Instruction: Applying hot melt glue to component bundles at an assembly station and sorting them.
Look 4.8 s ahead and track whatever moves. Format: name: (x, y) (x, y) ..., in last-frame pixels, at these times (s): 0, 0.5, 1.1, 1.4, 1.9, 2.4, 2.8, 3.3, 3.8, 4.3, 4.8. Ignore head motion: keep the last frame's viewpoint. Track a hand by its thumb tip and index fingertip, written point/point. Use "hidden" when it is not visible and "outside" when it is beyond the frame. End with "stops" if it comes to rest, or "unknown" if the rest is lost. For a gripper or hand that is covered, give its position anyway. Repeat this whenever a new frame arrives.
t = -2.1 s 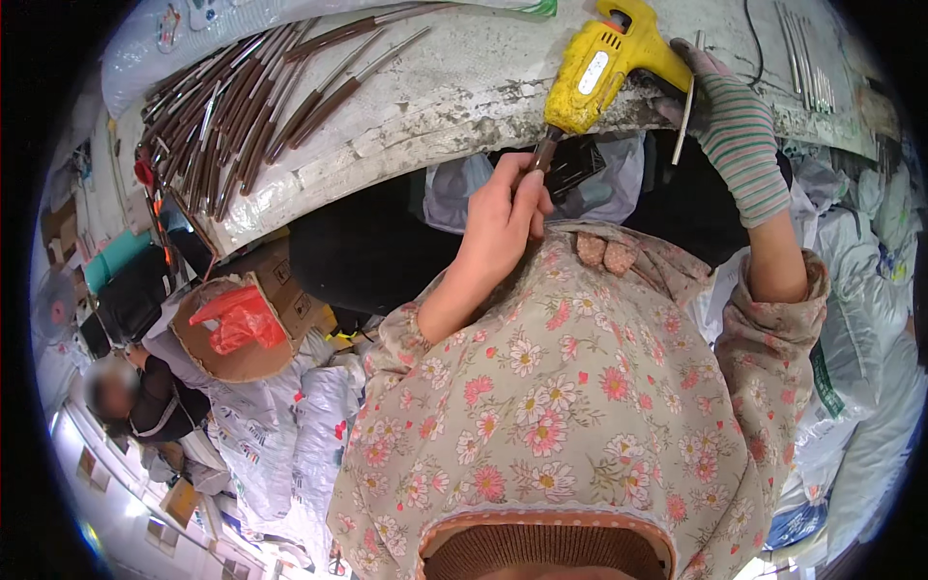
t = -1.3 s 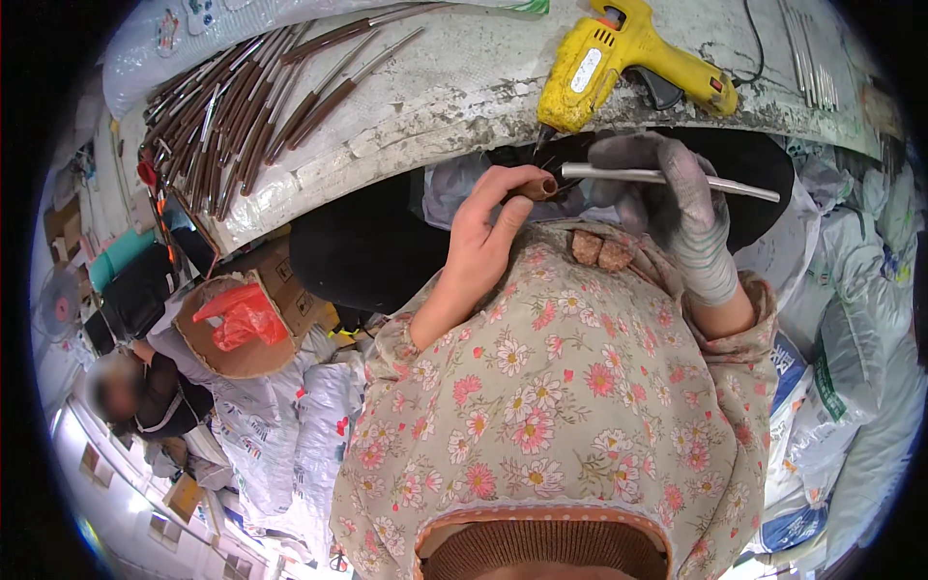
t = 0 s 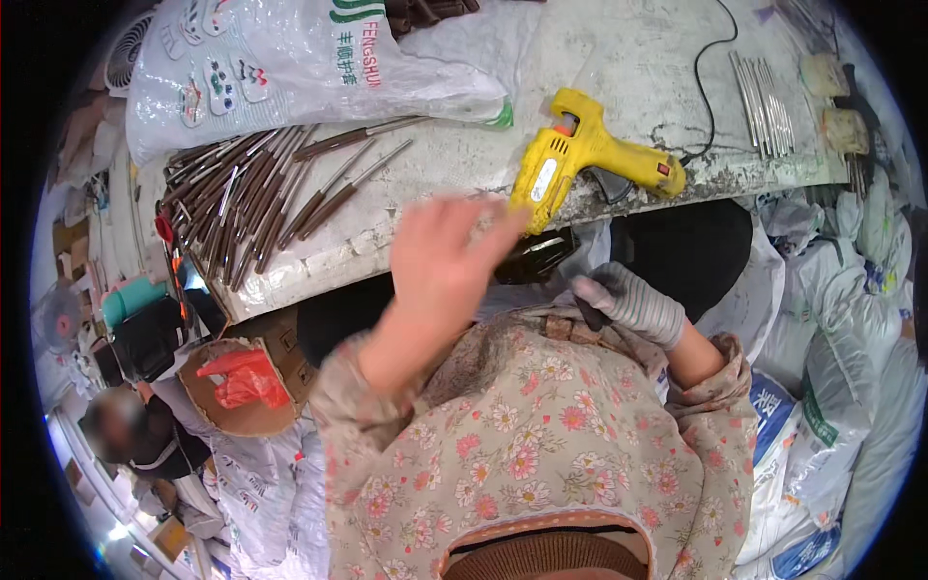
brown tubular handle: hidden outside (482, 263) (492, 264) (504, 251) (497, 272) (489, 282) (529, 294) hidden hidden hidden
silver telescopic rod: hidden hidden (750, 83) (643, 186) (635, 178) (620, 214) (606, 274) (586, 291) hidden hidden hidden
brown tubular handle: hidden hidden hidden hidden hidden hidden hidden hidden hidden (455, 191) (483, 270)
left hand: (496, 228)/(517, 197) (467, 4)/outside (483, 273)/(482, 260) (492, 277)/(494, 268) (500, 268)/(500, 260) (495, 283)/(499, 263) (498, 290)/(497, 270) (525, 308)/(526, 282) (457, 14)/(447, 15) (473, 187)/(462, 161) (474, 284)/(469, 265)
right hand: (574, 283)/(586, 308) (736, 120)/(748, 116) (733, 110)/(747, 108) (622, 174)/(638, 132) (620, 178)/(624, 123) (589, 226)/(598, 165) (588, 252)/(541, 264) (552, 284)/(557, 295) (636, 232)/(632, 244) (744, 118)/(756, 111) (712, 140)/(708, 125)

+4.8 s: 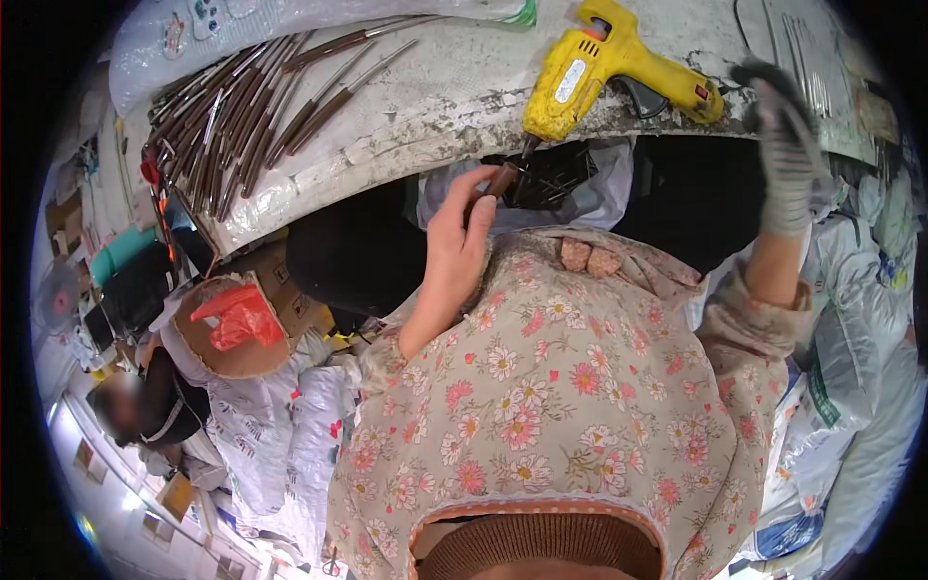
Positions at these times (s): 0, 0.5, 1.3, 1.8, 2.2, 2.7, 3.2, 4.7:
brown tubular handle: (497, 184) (523, 166) (513, 190) (501, 188) (555, 205) hidden hidden hidden
silver telescopic rod: (795, 123) (669, 103) (651, 180) (635, 174) (609, 197) hidden hidden hidden
brown tubular handle: hidden hidden hidden hidden hidden outside (438, 115) (512, 190)
silver telescopic rod: (771, 32) (771, 32) (771, 32) (771, 32) (771, 32) (771, 32) (757, 89) (652, 145)
left hand: (486, 199)/(482, 178) (512, 182)/(519, 176) (509, 198)/(515, 177) (503, 202)/(500, 178) (550, 218)/(551, 187) outside (435, 122)/(433, 102) (509, 200)/(513, 178)
right hand: (753, 81)/(749, 68) (647, 103)/(660, 47) (662, 156)/(594, 149) (647, 162)/(620, 158) (582, 189)/(574, 206) (709, 110)/(699, 114) (763, 61)/(776, 62) (634, 132)/(645, 74)

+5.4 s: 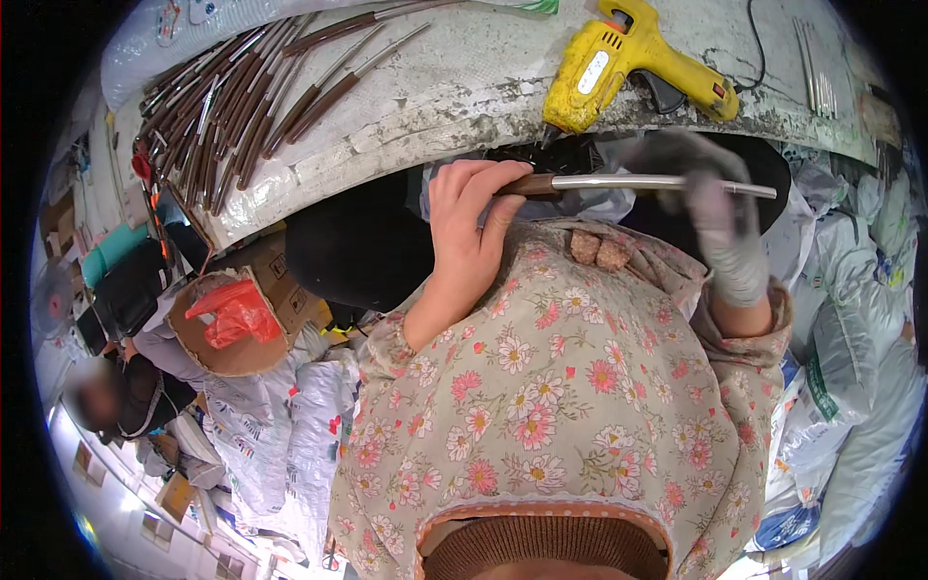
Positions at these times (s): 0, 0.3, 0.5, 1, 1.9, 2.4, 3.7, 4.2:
brown tubular handle: (523, 184) (566, 204) (542, 185) hidden hidden hidden hidden hidden
silver telescopic rod: (664, 181) (637, 202) (596, 169) hidden hidden hidden hidden hidden
brown tubular handle: hidden hidden hidden hidden hidden outside (531, 165) (534, 164)
left hand: (521, 197)/(523, 170) (559, 222)/(565, 189) (542, 189)/(557, 148) unknown
right hand: (699, 151)/(641, 157) (598, 189)/(592, 192) (597, 192)/(588, 215) (626, 189)/(630, 228) (794, 72)/(798, 66) (788, 75)/(799, 78) (660, 100)/(683, 44) (670, 98)/(677, 42)

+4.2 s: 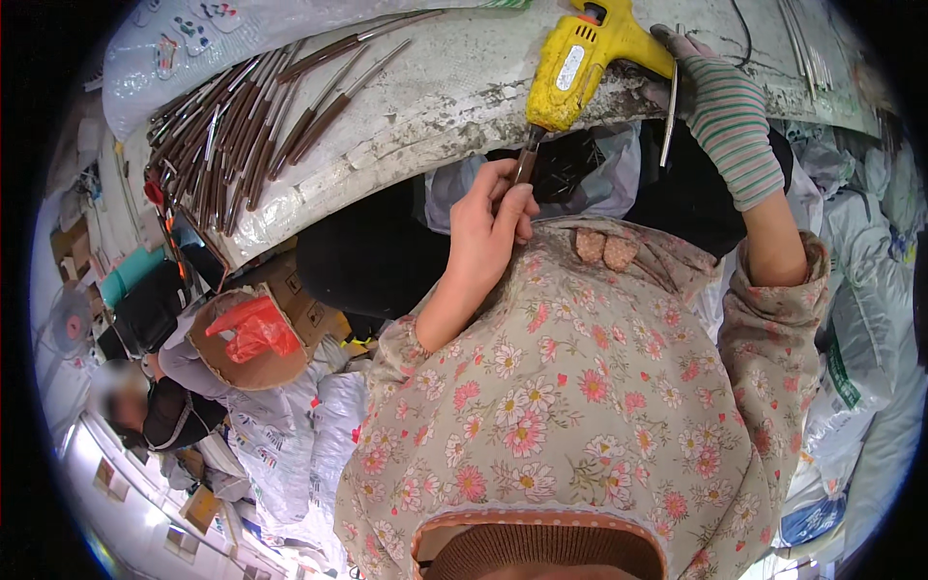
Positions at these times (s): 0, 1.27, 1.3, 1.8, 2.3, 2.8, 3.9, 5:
brown tubular handle: (525, 165) (556, 199) (556, 199) hidden hidden hidden hidden hidden
silver telescopic rod: (671, 101) (620, 187) (618, 187) hidden hidden hidden hidden hidden
brown tubular handle: hidden outside outside outside outside (497, 170) (527, 183) (558, 199)
silver telescopic rod: hidden hidden hidden hidden hidden (691, 99) (700, 141) (614, 184)
left hand: (524, 189)/(525, 174) (554, 211)/(553, 184) (553, 209)/(552, 182) (544, 138)/(560, 104) outside (495, 186)/(486, 147) (525, 194)/(529, 170) (545, 207)/(550, 173)
right hand: (656, 85)/(655, 28) (594, 171)/(587, 192) (592, 169)/(587, 192) (733, 121)/(720, 149) (787, 55)/(796, 55) (657, 76)/(671, 37) (657, 113)/(634, 77) (587, 176)/(588, 202)

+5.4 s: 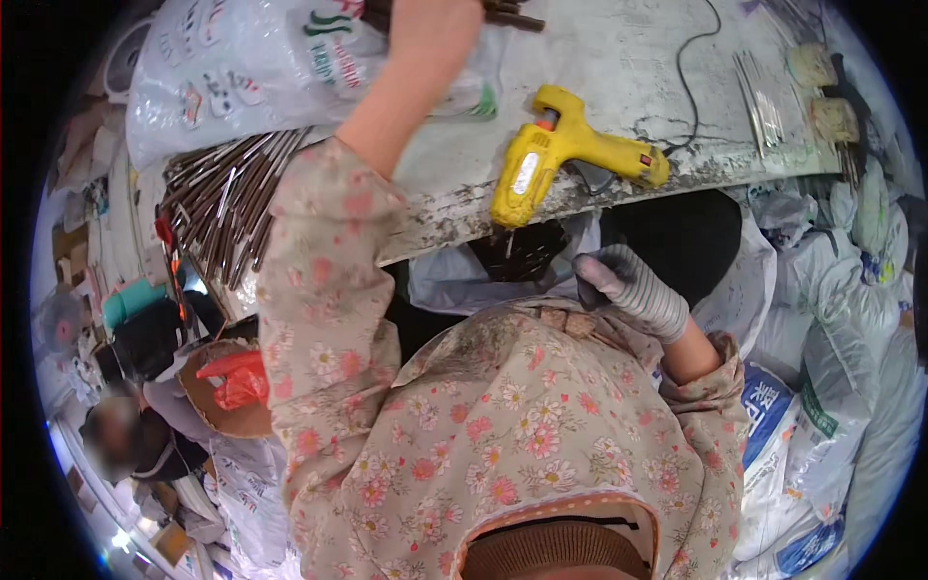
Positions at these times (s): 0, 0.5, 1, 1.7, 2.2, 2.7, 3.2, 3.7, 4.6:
brown tubular handle: (500, 17) (422, 187) (462, 256) (493, 248) (487, 265) (485, 279) (496, 293) hidden hidden
silver telescopic rod: hidden hidden hidden (622, 176) (618, 215) (603, 265) (554, 285) hidden hidden
brown tubular handle: hidden hidden hidden hidden hidden hidden hidden (523, 28) (474, 256)
left hand: (470, 20)/(466, 14) (427, 183)/(422, 161) (458, 276)/(453, 256) (488, 268)/(492, 257) (482, 278)/(485, 257) (487, 286)/(486, 267) (503, 301)/(504, 274) (503, 38)/(498, 36) (472, 274)/(472, 258)
right hand: (577, 269)/(585, 292) (748, 136)/(761, 133) (688, 137)/(692, 123) (611, 172)/(610, 121) (588, 208)/(589, 157) (567, 237)/(531, 257) (535, 277)/(538, 288) (613, 232)/(610, 255) (657, 145)/(659, 117)

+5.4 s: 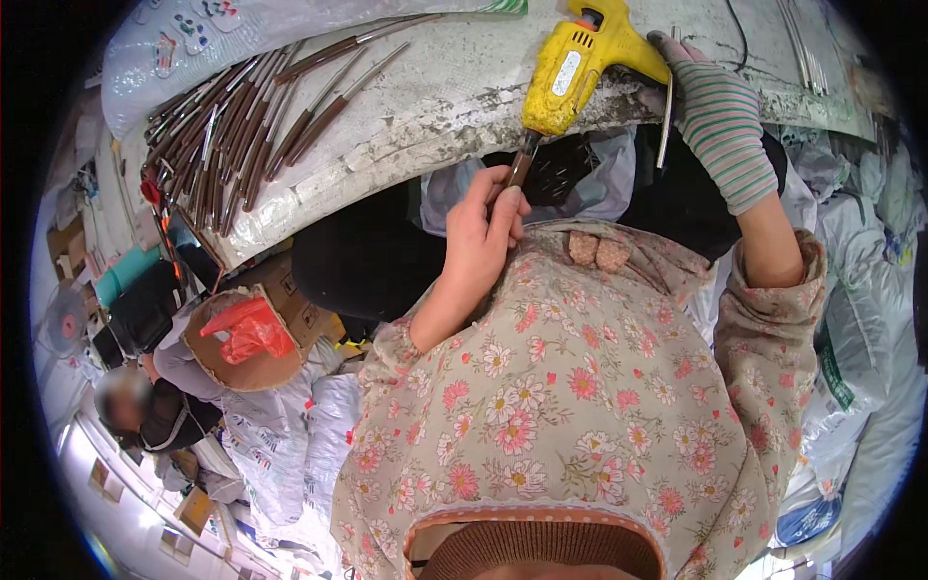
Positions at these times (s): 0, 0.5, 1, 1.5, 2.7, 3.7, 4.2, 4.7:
brown tubular handle: (518, 171) (509, 184) (505, 185) (536, 200) hidden hidden hidden hidden
silver telescopic rod: (668, 101) (673, 183) (646, 175) (575, 187) hidden hidden hidden hidden
brown tubular handle: hidden hidden hidden hidden (473, 152) (520, 172) (520, 188) (510, 188)
silver telescopic rod: hidden hidden hidden hidden (805, 58) (670, 103) (664, 185) (646, 169)
left hand: (515, 191)/(517, 178) (508, 194)/(511, 172) (505, 199)/(501, 172) (533, 219)/(536, 178) (472, 178)/(466, 139) (515, 190)/(520, 174) (520, 199)/(526, 177) (513, 200)/(514, 172)
right hand: (655, 87)/(660, 38) (649, 143)/(594, 132) (632, 143)/(576, 147) (584, 171)/(571, 202) (772, 48)/(771, 45) (654, 92)/(657, 34) (659, 145)/(576, 159) (682, 155)/(627, 150)

